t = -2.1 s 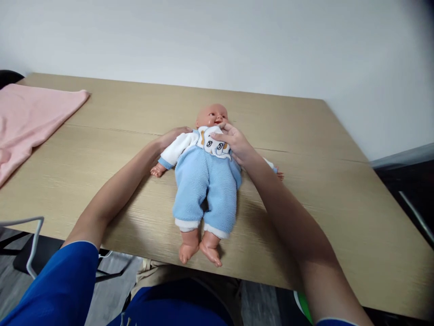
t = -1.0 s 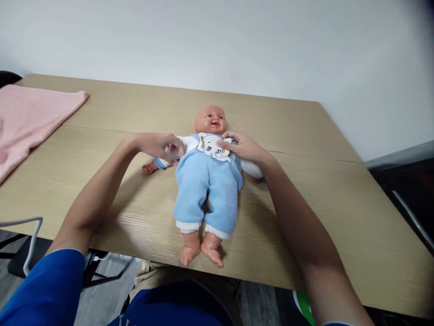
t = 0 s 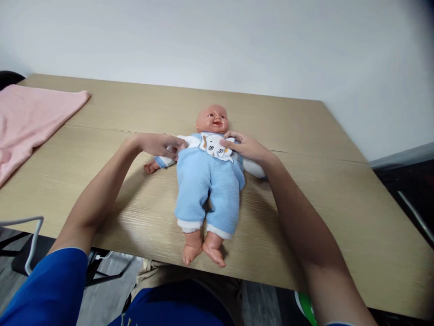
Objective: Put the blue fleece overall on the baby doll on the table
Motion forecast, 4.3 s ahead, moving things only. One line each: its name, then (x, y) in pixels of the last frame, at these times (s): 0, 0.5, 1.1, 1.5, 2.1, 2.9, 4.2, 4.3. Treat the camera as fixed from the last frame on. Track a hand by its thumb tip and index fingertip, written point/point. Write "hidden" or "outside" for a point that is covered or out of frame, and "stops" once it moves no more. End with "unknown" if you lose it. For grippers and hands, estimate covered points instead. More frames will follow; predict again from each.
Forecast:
left hand: (177, 160)/(178, 157) (173, 160)/(175, 161) (172, 146)/(178, 144) (219, 139)/(217, 134) (240, 151)/(240, 147) (247, 148)/(242, 145) (243, 141)/(234, 144) (241, 139)/(234, 142)
right hand: (218, 142)/(221, 143) (218, 142)/(222, 144) (232, 130)/(232, 137) (261, 174)/(265, 161) (269, 156)/(277, 156) (242, 160)/(240, 155) (249, 153)/(248, 160) (249, 150)/(249, 156)

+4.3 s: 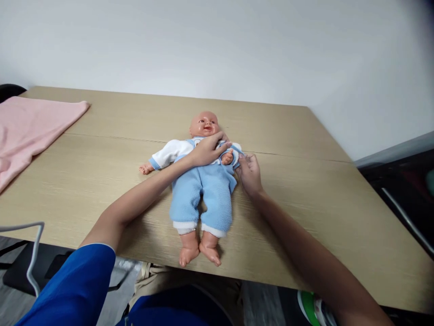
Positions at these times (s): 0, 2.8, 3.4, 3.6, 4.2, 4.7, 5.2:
left hand: (233, 143)/(226, 146) (216, 141)/(222, 140) (215, 141)/(220, 139) (218, 140)/(221, 138) (221, 142)/(220, 140) (226, 144)/(227, 143) (205, 148)/(204, 148)
right hand: (240, 153)/(242, 159) (249, 154)/(241, 148) (261, 158)/(267, 156) (264, 160)/(267, 153) (260, 158)/(264, 157) (257, 156)/(262, 156) (231, 164)/(230, 165)

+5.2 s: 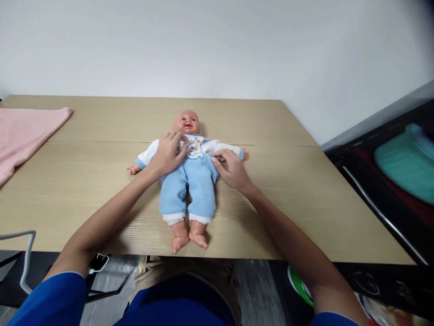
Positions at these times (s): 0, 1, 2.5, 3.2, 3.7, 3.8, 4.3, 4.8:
baby doll in white top: (189, 160) (188, 161) (184, 156) (178, 157) (179, 157) (179, 158) (179, 159) (176, 155)
blue fleece overall: (189, 180) (189, 180) (181, 177) (176, 178) (176, 178) (176, 179) (177, 179) (176, 175)
right hand: (212, 158)/(213, 159) (219, 158)/(223, 149) (197, 152)/(195, 148) (194, 147)/(189, 149) (199, 147)/(187, 151) (197, 148)/(187, 152) (192, 149)/(189, 150) (189, 154)/(186, 156)

